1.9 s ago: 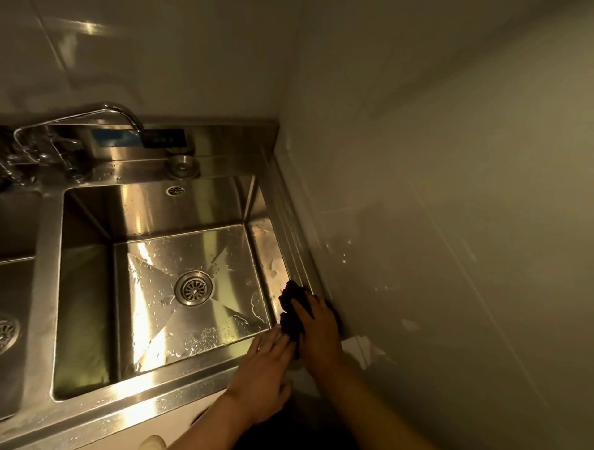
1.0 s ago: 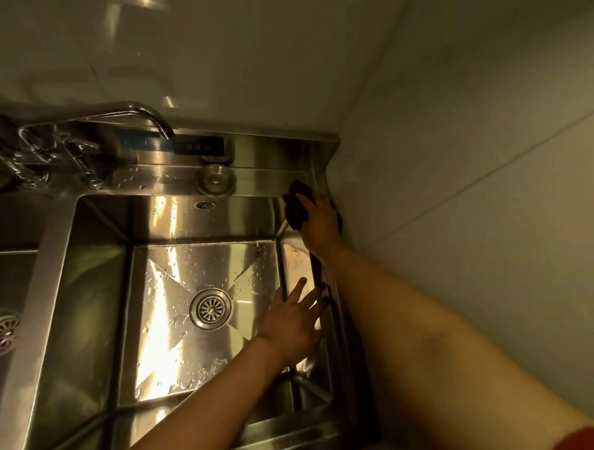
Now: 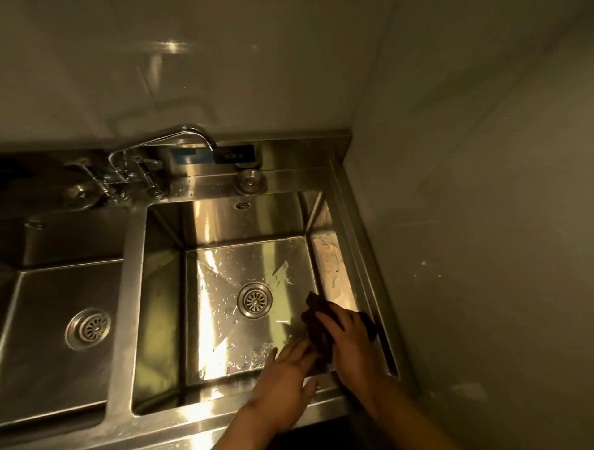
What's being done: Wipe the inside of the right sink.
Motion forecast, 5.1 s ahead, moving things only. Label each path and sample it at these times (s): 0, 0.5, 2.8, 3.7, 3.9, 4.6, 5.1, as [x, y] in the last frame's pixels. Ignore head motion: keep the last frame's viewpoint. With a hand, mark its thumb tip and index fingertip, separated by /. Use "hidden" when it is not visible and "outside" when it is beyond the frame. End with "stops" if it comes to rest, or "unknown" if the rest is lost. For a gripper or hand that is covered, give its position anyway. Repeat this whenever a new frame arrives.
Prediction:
dark brown rag: [325, 323] [221, 338] [152, 327] [205, 380] [171, 391] [285, 365] [180, 389]
left hand: [316, 375]/[322, 346] [144, 321]/[125, 289] [131, 310]/[132, 279] [156, 326]/[135, 292] stops
right hand: [333, 336]/[317, 309] [224, 339]/[224, 315] [162, 300]/[158, 307] [205, 380]/[201, 380] [166, 395]/[165, 402] [280, 367]/[285, 367] [184, 394]/[192, 397]

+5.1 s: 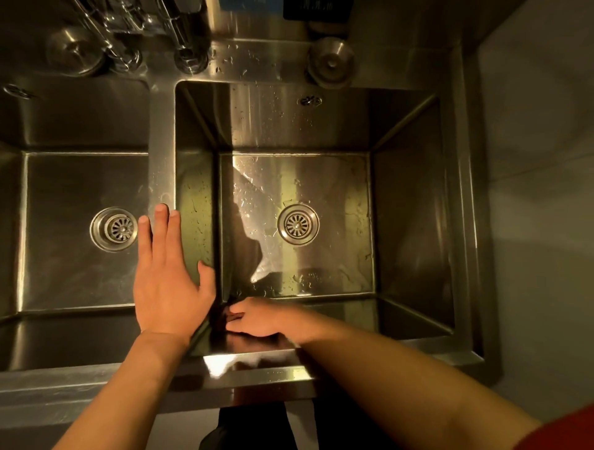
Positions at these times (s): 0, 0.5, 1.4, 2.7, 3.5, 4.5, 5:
dark brown rag: [226, 317] [363, 308] [397, 162] [328, 158] [314, 118] [343, 150] [242, 146]
left hand: [201, 261]/[171, 213] [216, 277]/[200, 226] [380, 321]/[360, 297] [309, 249]/[302, 226] [221, 233]/[179, 178] [220, 230]/[183, 182] [218, 230]/[183, 184]
right hand: [230, 324]/[238, 326] [372, 312]/[371, 306] [389, 193]/[376, 175] [339, 178]/[327, 173] [343, 144]/[324, 142] [364, 161]/[358, 157] [242, 161]/[229, 149]

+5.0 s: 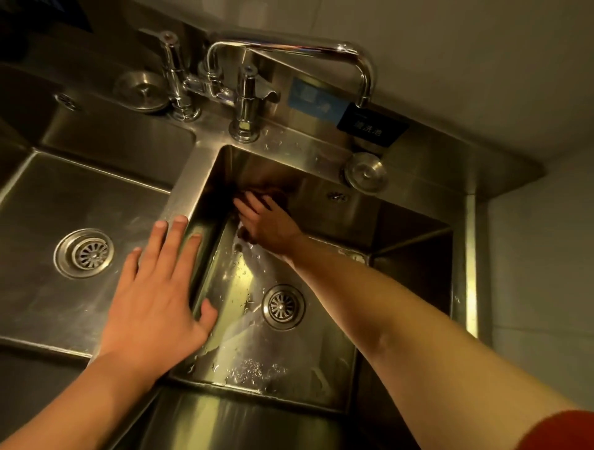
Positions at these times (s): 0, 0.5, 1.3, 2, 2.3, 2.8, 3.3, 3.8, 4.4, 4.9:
dark brown rag: [257, 213] [280, 252] [228, 300] [304, 338] [225, 314] [340, 285] [237, 339] [275, 242] [228, 314] [239, 266]
left hand: [208, 298]/[190, 237] [210, 298]/[192, 235] [208, 298]/[191, 237] [209, 301]/[191, 240] [209, 301]/[193, 241] [208, 299]/[191, 240] [207, 300]/[192, 242] [209, 299]/[193, 243] [208, 298]/[193, 253] [207, 302]/[197, 259]
right hand: [252, 228]/[243, 212] [274, 259]/[277, 233] [239, 319]/[226, 302] [300, 363]/[283, 331] [222, 344]/[205, 336] [327, 300]/[331, 274] [240, 367]/[213, 355] [279, 255]/[279, 233] [238, 313]/[243, 285] [233, 290]/[224, 266]

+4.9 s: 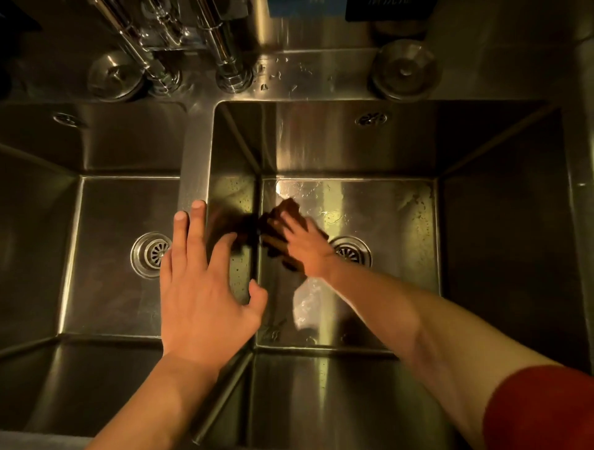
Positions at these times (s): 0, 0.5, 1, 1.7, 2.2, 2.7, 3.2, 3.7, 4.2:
dark brown rag: [288, 232] [413, 239] [290, 300] [405, 258] [334, 299] [326, 274] [279, 281] [382, 203] [327, 311]
right hand: [289, 257]/[273, 236] [396, 265]/[394, 235] [299, 329]/[279, 321] [390, 285]/[388, 254] [330, 313]/[320, 298] [322, 270]/[325, 258] [286, 309]/[273, 289] [368, 216]/[370, 187] [337, 336]/[309, 322]

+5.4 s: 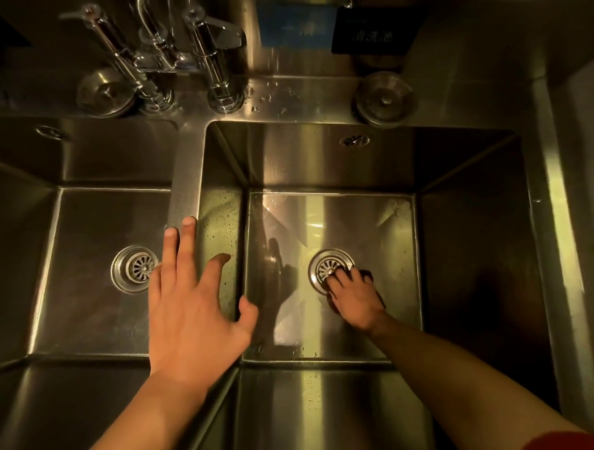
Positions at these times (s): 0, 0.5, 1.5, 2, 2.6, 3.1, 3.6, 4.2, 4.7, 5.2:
dark brown rag: [347, 288] [314, 270] [372, 324] [311, 210] [269, 312] [288, 212] [386, 249] [282, 334] [276, 332] [332, 355]
right hand: [333, 295]/[332, 282] [308, 272]/[317, 274] [372, 347]/[358, 321] [292, 221]/[304, 198] [289, 330]/[277, 324] [288, 228]/[281, 203] [383, 266]/[384, 237] [302, 354]/[279, 351] [283, 349]/[277, 340] [351, 356]/[336, 334]

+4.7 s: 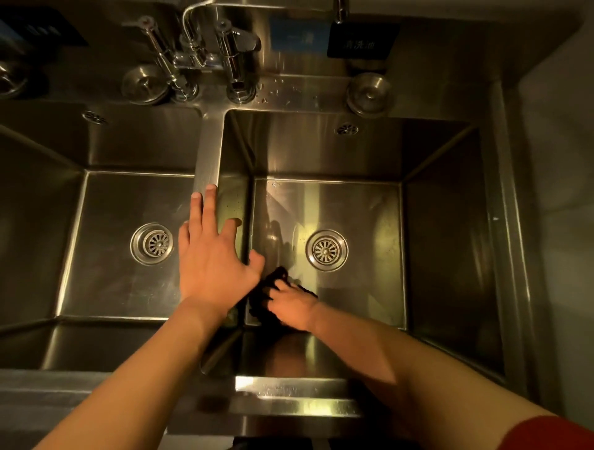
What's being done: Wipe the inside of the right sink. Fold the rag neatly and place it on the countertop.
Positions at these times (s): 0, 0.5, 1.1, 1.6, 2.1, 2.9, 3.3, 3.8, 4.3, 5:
dark brown rag: [277, 297] [324, 301] [315, 258] hidden hidden hidden hidden hidden hidden hidden
left hand: [253, 251]/[236, 228] [255, 255]/[237, 230] [227, 327]/[198, 246] unknown
right hand: [282, 311]/[277, 304] [338, 300]/[327, 285] [341, 260]/[317, 212] unknown

